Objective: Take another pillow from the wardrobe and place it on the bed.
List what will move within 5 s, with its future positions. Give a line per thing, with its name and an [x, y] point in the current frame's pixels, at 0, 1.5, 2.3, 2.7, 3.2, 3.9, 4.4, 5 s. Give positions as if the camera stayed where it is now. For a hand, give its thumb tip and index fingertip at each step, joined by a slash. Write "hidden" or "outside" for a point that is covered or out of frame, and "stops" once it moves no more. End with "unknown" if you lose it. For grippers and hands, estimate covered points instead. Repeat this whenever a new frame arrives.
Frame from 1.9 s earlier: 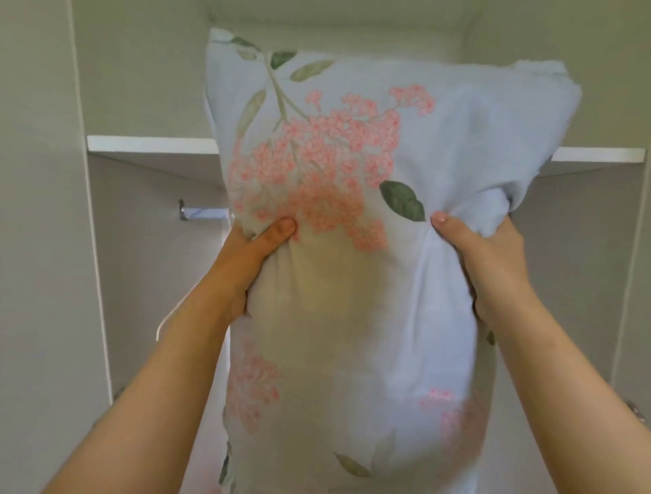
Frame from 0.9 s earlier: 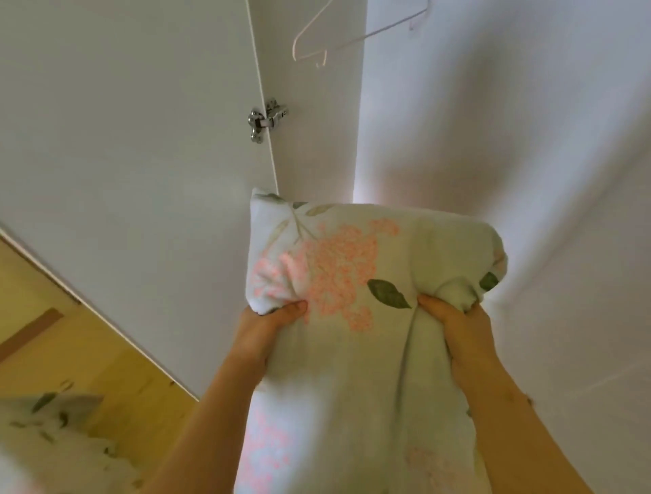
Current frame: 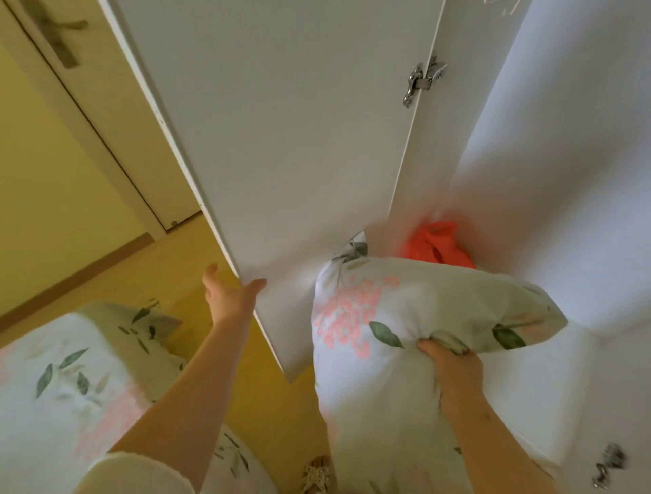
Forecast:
floral pillow: [397, 387] outside outside outside outside outside outside outside
white wardrobe door with black knob: [280, 143] [611, 102] outside outside outside hidden hidden hidden
left hand: [262, 276]/[216, 265] [566, 353]/[503, 299] unknown
right hand: [418, 342]/[425, 339] outside outside outside outside unknown

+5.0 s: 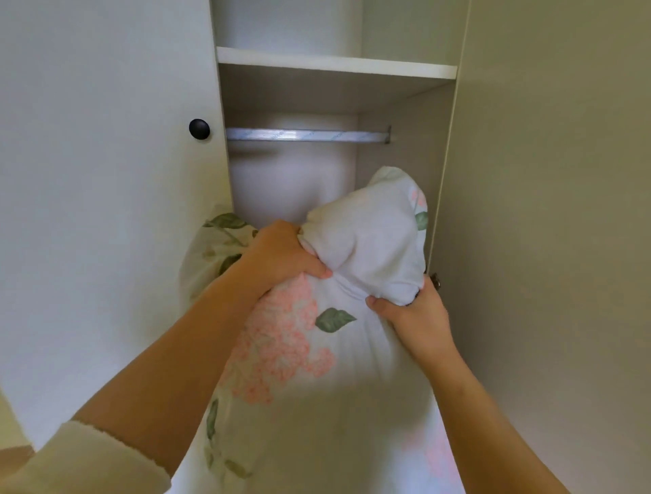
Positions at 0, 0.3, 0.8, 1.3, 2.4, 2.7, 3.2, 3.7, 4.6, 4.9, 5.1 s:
floral pillow: [331, 377] [323, 412] [368, 485] [353, 464] [121, 346] [98, 337] outside outside [77, 381] [57, 430] outside
white wardrobe door with black knob: [554, 244] [554, 244] [554, 244] [616, 211] [346, 139] [339, 126] [321, 146] [321, 148] [315, 177] stops
left hand: [333, 274]/[321, 258] [358, 322]/[340, 308] [415, 374]/[387, 359] [396, 342]/[370, 329] [167, 229]/[148, 228] [123, 236]/[104, 234] [5, 269]/outside [2, 279]/outside [98, 279]/[65, 275] [60, 335]/[23, 338] [33, 415]/[2, 421]
right hand: [370, 294]/[393, 268] [411, 347]/[444, 320] outside outside [253, 118]/[250, 115] [242, 123]/[241, 122] [240, 123]/[236, 120] [238, 141]/[234, 118] [229, 164]/[245, 145] [120, 312]/[164, 265] [71, 437]/[130, 329]

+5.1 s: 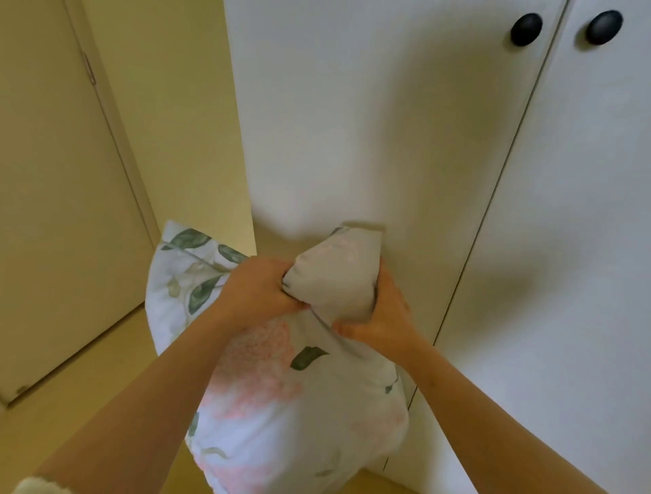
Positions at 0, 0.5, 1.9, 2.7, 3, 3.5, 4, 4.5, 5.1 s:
floral pillow: [295, 372] [171, 449] outside outside outside hidden hidden hidden hidden
left hand: [311, 300]/[295, 297] [159, 363]/[135, 349] outside outside unknown
right hand: [324, 327]/[368, 252] [181, 355]/[194, 322] outside outside unknown

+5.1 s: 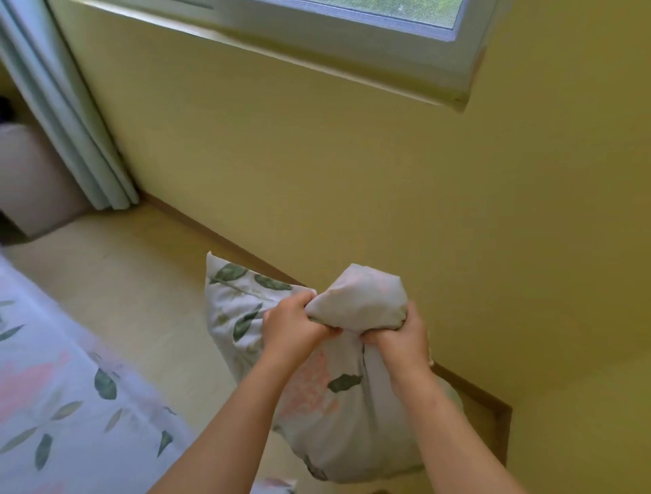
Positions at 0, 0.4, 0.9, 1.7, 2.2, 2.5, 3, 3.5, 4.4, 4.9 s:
floral pillow: [341, 387] [278, 259] [175, 208] [8, 122] outside outside outside outside outside outside
left hand: [340, 324]/[321, 317] [270, 221]/[255, 221] [145, 175]/[127, 183] outside outside outside outside outside outside outside
right hand: [363, 326]/[377, 299] [287, 218]/[287, 209] [166, 178]/[169, 180] outside outside outside outside outside outside outside

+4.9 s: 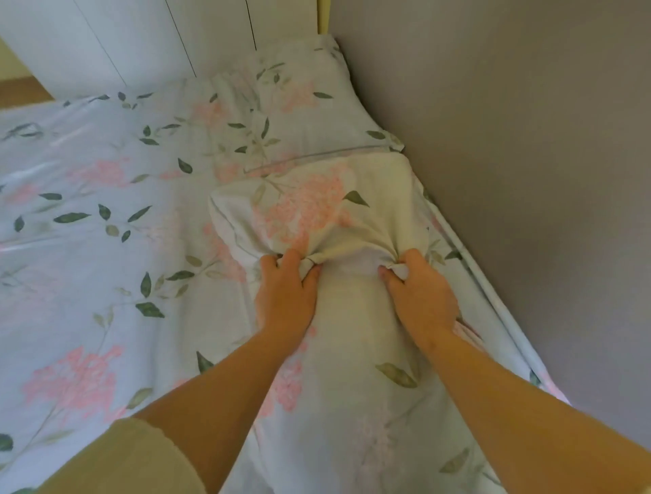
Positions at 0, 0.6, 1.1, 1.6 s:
floral pillow: [356, 336] [380, 288] [383, 303] [385, 313]
left hand: [315, 257]/[301, 260] [362, 293]/[333, 264] [345, 332]/[294, 335] [335, 406]/[324, 401]
right hand: [384, 260]/[401, 274] [398, 278]/[413, 259] [409, 313]/[433, 295] [394, 354]/[427, 333]

